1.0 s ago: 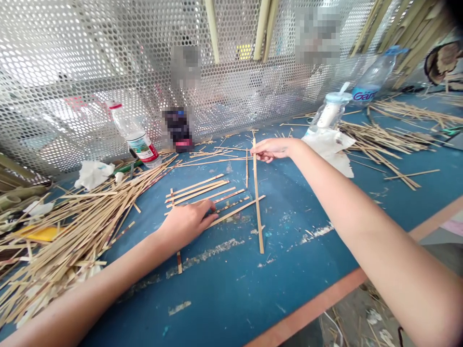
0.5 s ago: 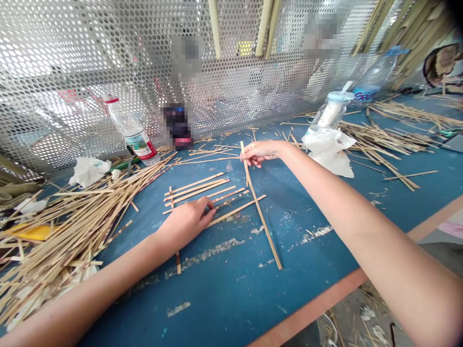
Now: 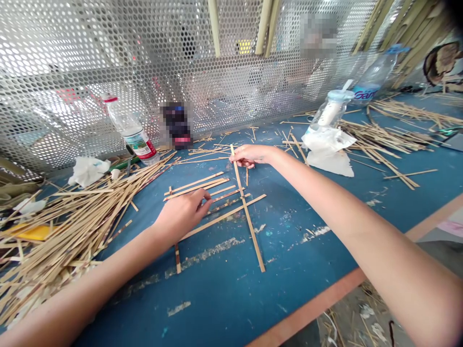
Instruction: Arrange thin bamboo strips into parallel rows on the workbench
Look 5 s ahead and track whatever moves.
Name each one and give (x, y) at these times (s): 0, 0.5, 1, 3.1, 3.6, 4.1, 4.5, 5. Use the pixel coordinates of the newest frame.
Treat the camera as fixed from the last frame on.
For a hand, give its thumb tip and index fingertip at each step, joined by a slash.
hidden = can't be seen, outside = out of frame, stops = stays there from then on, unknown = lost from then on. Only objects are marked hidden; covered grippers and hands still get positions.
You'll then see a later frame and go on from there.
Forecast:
long pale bamboo strip: (247, 209) (247, 209) (243, 207) (236, 213) (234, 213) (227, 217) (215, 225) (190, 236)
brown mottled bamboo strip: (176, 245) (176, 245) (176, 245) (176, 245) (172, 231) stops
small bunch of thin bamboo strips: (213, 195) (213, 195) (213, 195) (204, 204) (201, 204) (198, 205) (193, 205) (189, 207)
right hand: (228, 162)/(234, 164) (229, 162)/(232, 165) (226, 162)/(230, 161) (240, 212)/(219, 172) (234, 215)/(214, 177) (228, 218)/(202, 179) (215, 226)/(186, 186) (191, 235)/(160, 195)

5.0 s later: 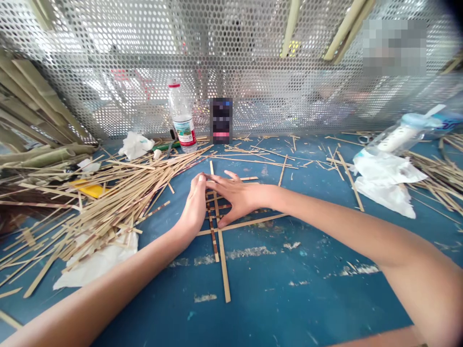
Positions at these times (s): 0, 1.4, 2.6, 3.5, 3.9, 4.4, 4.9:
brown mottled bamboo strip: (211, 224) (208, 225) (208, 226) (204, 222) (188, 220) (172, 214) (169, 206)
left hand: (201, 177)/(206, 174) (200, 217)/(196, 219) (208, 232)/(210, 200) (206, 232)/(207, 207) (188, 212)/(188, 208) (176, 211)/(169, 215) (172, 206)/(166, 210)
right hand: (220, 229)/(198, 182) (245, 214)/(237, 204) (241, 208)/(233, 188) (238, 214)/(230, 192) (237, 213)/(230, 194) (243, 213)/(229, 210) (241, 226)/(230, 219)

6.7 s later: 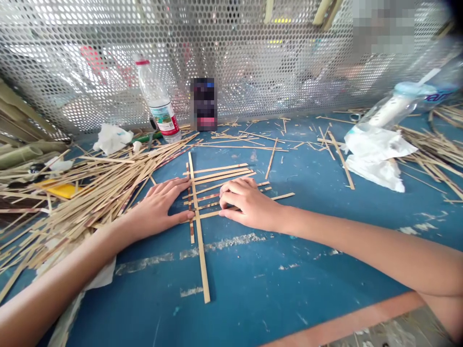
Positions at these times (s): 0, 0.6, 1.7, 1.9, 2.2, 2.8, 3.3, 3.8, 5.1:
long pale bamboo strip: (198, 227) (198, 227) (198, 227) (198, 227) (198, 227) (198, 227) (201, 217) (147, 189) (206, 98)
brown mottled bamboo strip: (190, 201) (190, 201) (190, 201) (190, 201) (190, 201) (190, 201) (196, 207) (157, 184) (211, 92)
small bunch of thin bamboo strips: (224, 192) (223, 190) (217, 190) (217, 189) (219, 191) (227, 190) (231, 177) (261, 145) hidden
left hand: (193, 213)/(193, 183) (193, 215)/(193, 185) (192, 214)/(189, 189) (188, 211)/(191, 189) (179, 199)/(186, 191) (175, 192)/(182, 187) (184, 214)/(206, 210) (150, 203)/(169, 190) (218, 116)/(213, 130)
right hand: (220, 213)/(225, 211) (220, 212)/(225, 209) (201, 203)/(197, 168) (211, 214)/(201, 165) (213, 206)/(199, 177) (216, 191)/(210, 192) (211, 186)/(208, 182) (237, 149)/(242, 152) (319, 11)/(245, 46)

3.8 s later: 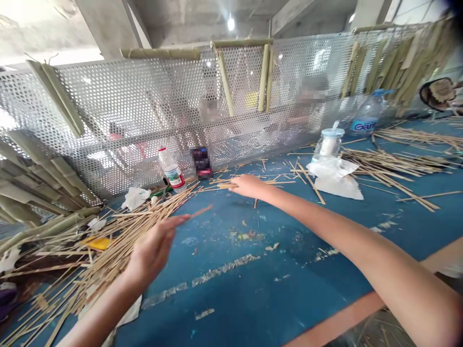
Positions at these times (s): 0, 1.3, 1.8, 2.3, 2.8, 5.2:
long pale bamboo strip: (172, 224) (201, 169) hidden hidden hidden hidden
brown mottled bamboo strip: (177, 221) (204, 165) hidden hidden hidden hidden
left hand: (174, 232)/(185, 222) (208, 176)/(208, 183) (162, 232)/(146, 218) unknown
right hand: (229, 189)/(234, 191) (237, 139)/(217, 144) (206, 222)/(201, 219) (207, 224)/(201, 221) (206, 224)/(201, 222) (209, 219)/(203, 218)

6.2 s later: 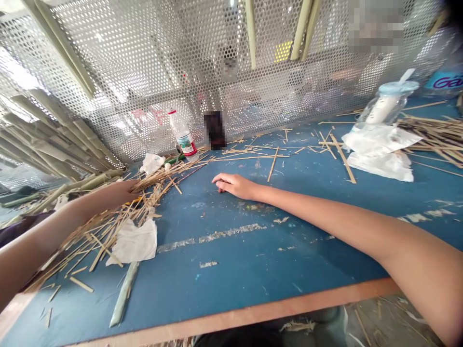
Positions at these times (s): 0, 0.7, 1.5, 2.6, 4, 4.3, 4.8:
large bundle of bamboo strips: (123, 194) (32, 145) (196, 102) (205, 124) (212, 124) (214, 123) (218, 122)
left hand: (149, 193)/(141, 182) (86, 156)/(67, 158) (222, 115)/(212, 120) (227, 125)/(217, 123) (234, 130)/(226, 122) (237, 136)/(229, 121) unknown
right hand: (218, 184)/(213, 185) (218, 183)/(214, 185) (218, 136)/(207, 116) (216, 174)/(209, 151) (220, 184)/(214, 169) (216, 177)/(218, 169) (219, 168)/(222, 166)

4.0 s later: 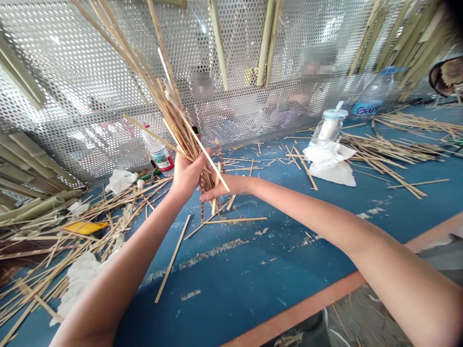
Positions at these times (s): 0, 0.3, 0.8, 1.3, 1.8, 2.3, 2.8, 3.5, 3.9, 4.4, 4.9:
large bundle of bamboo strips: (190, 147) (192, 145) (195, 143) (197, 143) (199, 151) (202, 153) (223, 142) (205, 152) (197, 149) (164, 146) (183, 151)
right hand: (201, 203)/(193, 188) (197, 195)/(197, 187) (199, 185)/(202, 183) (203, 184)/(203, 183) (199, 190)/(199, 188) (197, 184)/(197, 179) (210, 158)/(214, 161) (204, 175)/(196, 166) (203, 182)/(193, 162) (223, 177)/(217, 161) (204, 187)/(197, 166)

